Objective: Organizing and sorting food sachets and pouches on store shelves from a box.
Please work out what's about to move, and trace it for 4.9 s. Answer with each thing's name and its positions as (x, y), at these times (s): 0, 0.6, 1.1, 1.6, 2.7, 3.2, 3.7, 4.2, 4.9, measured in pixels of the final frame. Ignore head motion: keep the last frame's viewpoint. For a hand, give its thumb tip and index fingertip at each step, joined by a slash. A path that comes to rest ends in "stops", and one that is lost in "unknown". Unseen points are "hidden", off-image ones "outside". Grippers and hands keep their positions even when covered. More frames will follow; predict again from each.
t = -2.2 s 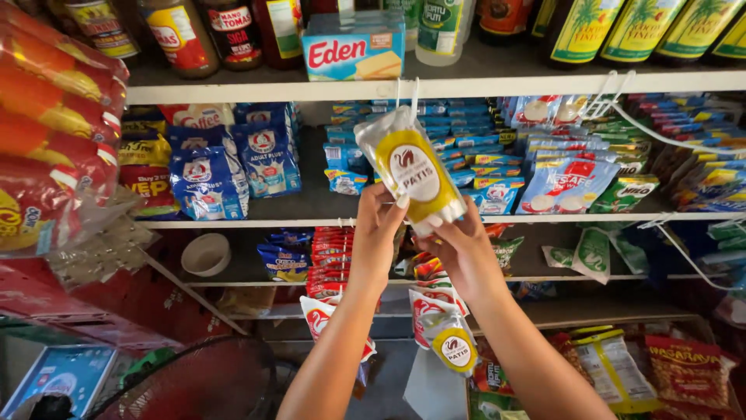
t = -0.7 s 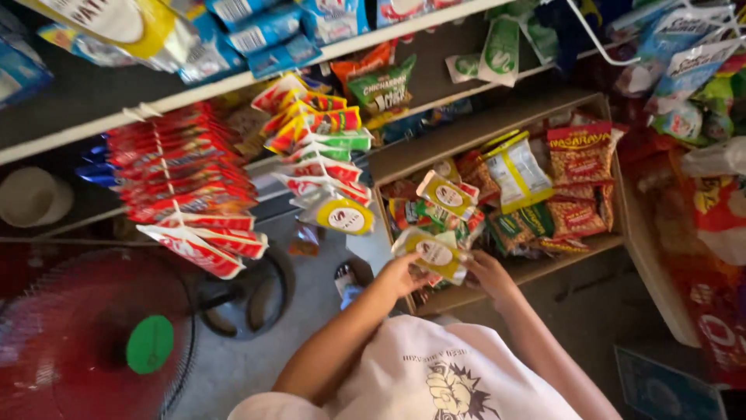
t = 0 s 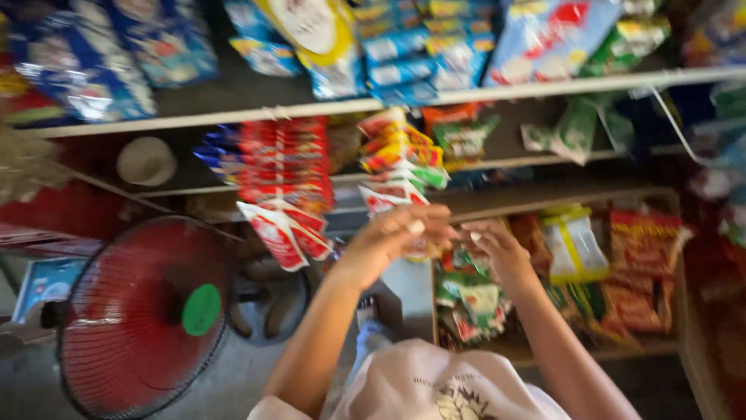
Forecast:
yellow Patis fish sauce pouch: (305, 21) outside outside (279, 23) (242, 120) (457, 281) (485, 239) hidden hidden
yellow Patis fish sauce pouch: hidden hidden hidden hidden (288, 0) (288, 0) (288, 0) (288, 0) outside
left hand: (417, 224)/(438, 208) (343, 59)/(294, 3) (319, 36)/(313, 17) (294, 38)/outside (253, 152)/(171, 94) (440, 270)/(441, 265) (456, 242)/(456, 240) (384, 133)/(401, 119) (297, 10)/outside
right hand: (479, 238)/(469, 230) (365, 85)/(387, 26) (381, 67)/(395, 38) (373, 130)/(404, 82) (372, 202)/(383, 119) (486, 298)/(481, 291) (525, 281)/(521, 274) (456, 190)/(445, 181) (351, 56)/(357, 34)

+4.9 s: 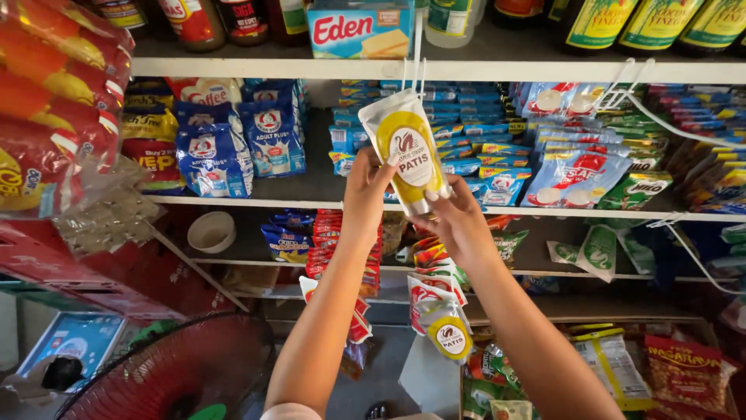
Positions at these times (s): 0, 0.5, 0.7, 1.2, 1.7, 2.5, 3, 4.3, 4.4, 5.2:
yellow Patis fish sauce pouch: (407, 154) (413, 151) (410, 151) (400, 163) (420, 167) outside hidden hidden hidden hidden
yellow Patis fish sauce pouch: (448, 335) (448, 335) (448, 335) (448, 335) (448, 335) (448, 335) (448, 335) (454, 367) (457, 371) outside
left hand: (394, 161)/(389, 152) (396, 150)/(394, 143) (399, 149)/(391, 134) (386, 158)/(373, 128) (395, 185)/(372, 138) outside (437, 377)/(433, 366) (450, 361)/(443, 343) (455, 364)/(446, 347) (501, 410)/(500, 402)
right hand: (430, 196)/(433, 179) (443, 188)/(450, 174) (429, 191)/(442, 173) (431, 213)/(446, 183) (454, 227)/(474, 190) outside (521, 402)/(514, 389) (449, 400)/(453, 363) (452, 404)/(456, 362) outside

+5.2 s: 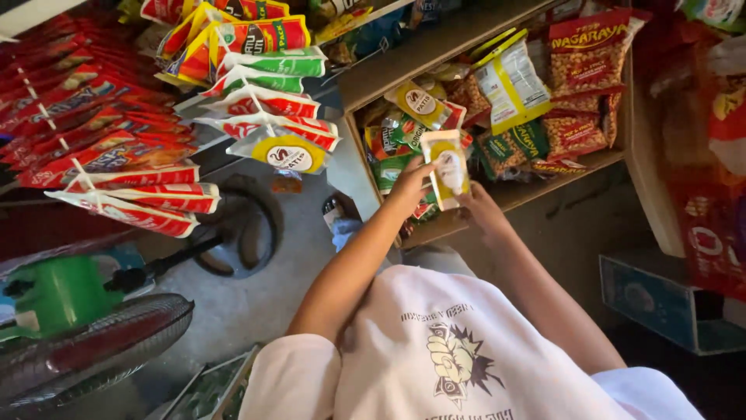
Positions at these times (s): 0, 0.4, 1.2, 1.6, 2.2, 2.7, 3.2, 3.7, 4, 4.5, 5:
yellow Patis fish sauce pouch: (446, 168) (468, 175) hidden hidden hidden hidden hidden hidden hidden hidden hidden
yellow Patis fish sauce pouch: (286, 153) (286, 153) (299, 174) (271, 202) (392, 174) (473, 149) (475, 158) hidden hidden hidden hidden
red and white soy sauce pouch: (274, 125) (274, 125) (274, 125) (274, 125) (274, 125) (274, 125) (274, 125) (263, 131) (276, 148) (358, 157) (437, 142)
left hand: (431, 165)/(431, 156) (361, 182)/(359, 173) (330, 159)/(324, 146) (319, 172)/(311, 155) (394, 178)/(395, 175) (440, 157)/(438, 150) (322, 180)/(319, 175) (284, 142)/(272, 134) (292, 145)/(294, 138) (360, 160)/(357, 160) (428, 145)/(429, 143)
right hand: (456, 193)/(452, 186) (440, 200)/(433, 193) (361, 170)/(361, 150) (357, 184)/(348, 159) (414, 189)/(411, 180) (474, 182)/(472, 184) (392, 153)/(383, 139) (298, 145)/(304, 123) (310, 144)/(312, 127) (381, 155)/(385, 137) (446, 148)/(448, 141)

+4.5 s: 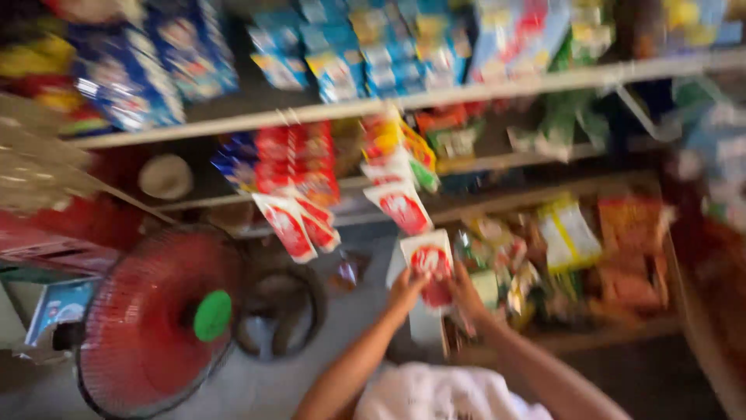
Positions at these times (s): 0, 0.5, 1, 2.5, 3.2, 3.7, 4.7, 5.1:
red and white soy sauce pouch: (430, 268) (494, 277) (516, 307) hidden hidden hidden hidden hidden
red and white soy sauce pouch: (400, 208) (400, 208) (400, 208) (447, 282) (525, 263) stops
red and white soy sauce pouch: hidden hidden hidden (371, 183) (371, 183) (362, 175) (401, 260) (475, 288)
left hand: (428, 273)/(423, 273) (483, 279)/(483, 278) (398, 260)/(391, 253) (444, 278)/(443, 271) (392, 216)/(383, 219) (364, 189)/(345, 176) (404, 263)/(397, 245) (470, 291)/(469, 280)
right hand: (444, 275)/(450, 261) (500, 285)/(502, 280) (460, 270)/(458, 263) (452, 290)/(456, 286) (454, 252)/(463, 239) (370, 205)/(385, 175) (405, 280)/(409, 253) (467, 300)/(475, 290)

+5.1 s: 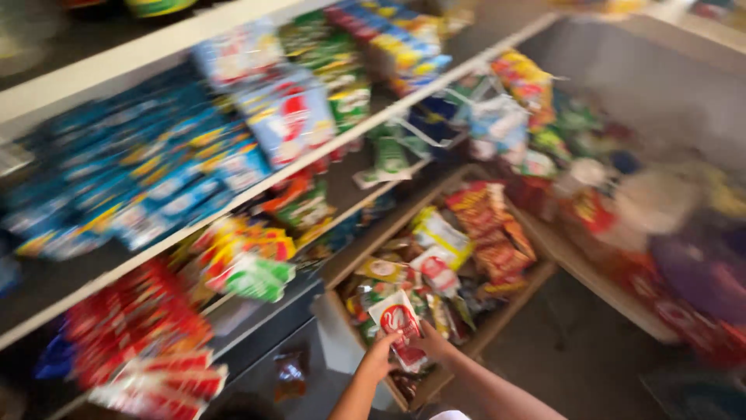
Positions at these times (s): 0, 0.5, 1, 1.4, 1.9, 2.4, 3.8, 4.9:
red and white soy sauce pouch: (400, 328) (400, 276) (367, 298) stops
green and white vinegar pouch: (256, 281) (256, 281) (256, 281) (244, 295) (241, 355) (301, 365) hidden hidden
green and white vinegar pouch: hidden hidden hidden hidden (223, 303) (223, 303) (224, 297) (337, 340)
left hand: (400, 332)/(395, 321) (346, 300)/(341, 299) (260, 311)/(242, 304) (272, 306)/(264, 298) (278, 346)/(278, 334) (327, 372)/(324, 359) (246, 305)/(227, 289) (341, 337)/(340, 328)
right hand: (404, 340)/(406, 325) (419, 295)/(417, 289) (312, 306)/(307, 277) (282, 303)/(279, 271) (293, 346)/(287, 332) (346, 375)/(339, 354) (270, 305)/(259, 274) (355, 345)/(352, 321)

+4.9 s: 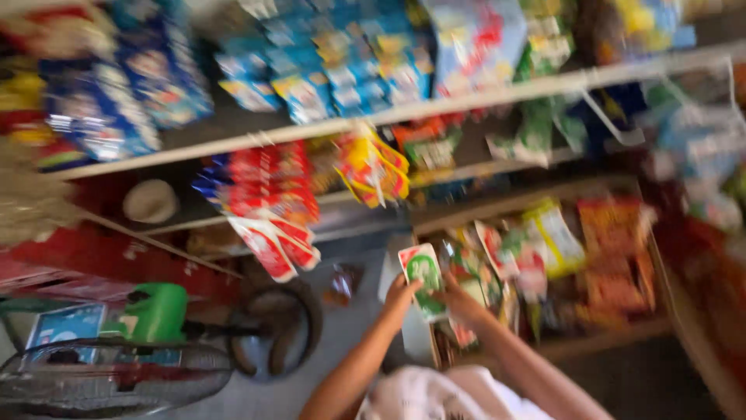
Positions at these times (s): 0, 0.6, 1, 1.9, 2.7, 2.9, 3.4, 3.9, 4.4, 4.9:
green and white vinegar pouch: (424, 280) (482, 259) stops
red and yellow Datu Puti pouch: (373, 175) (373, 175) (373, 175) (353, 247) (480, 308) (489, 309) hidden hidden hidden hidden
red and yellow Datu Puti pouch: hidden hidden hidden (344, 183) (344, 183) (344, 183) (344, 183) (338, 194) (354, 250) (430, 279)
left hand: (421, 279)/(422, 271) (446, 265)/(440, 253) (355, 217)/(336, 208) (356, 224)/(354, 221) (464, 314)/(465, 308) (460, 304)/(457, 286) (341, 218)/(324, 206) (347, 199)/(338, 185) (358, 237)/(356, 231) (424, 279)/(425, 269)
right hand: (432, 293)/(434, 271) (494, 292)/(501, 278) (425, 255)/(427, 231) (374, 239)/(371, 222) (475, 313)/(480, 301) (494, 314)/(508, 309) (418, 233)/(420, 210) (365, 199)/(361, 177) (368, 257)/(366, 231) (432, 297)/(432, 276)

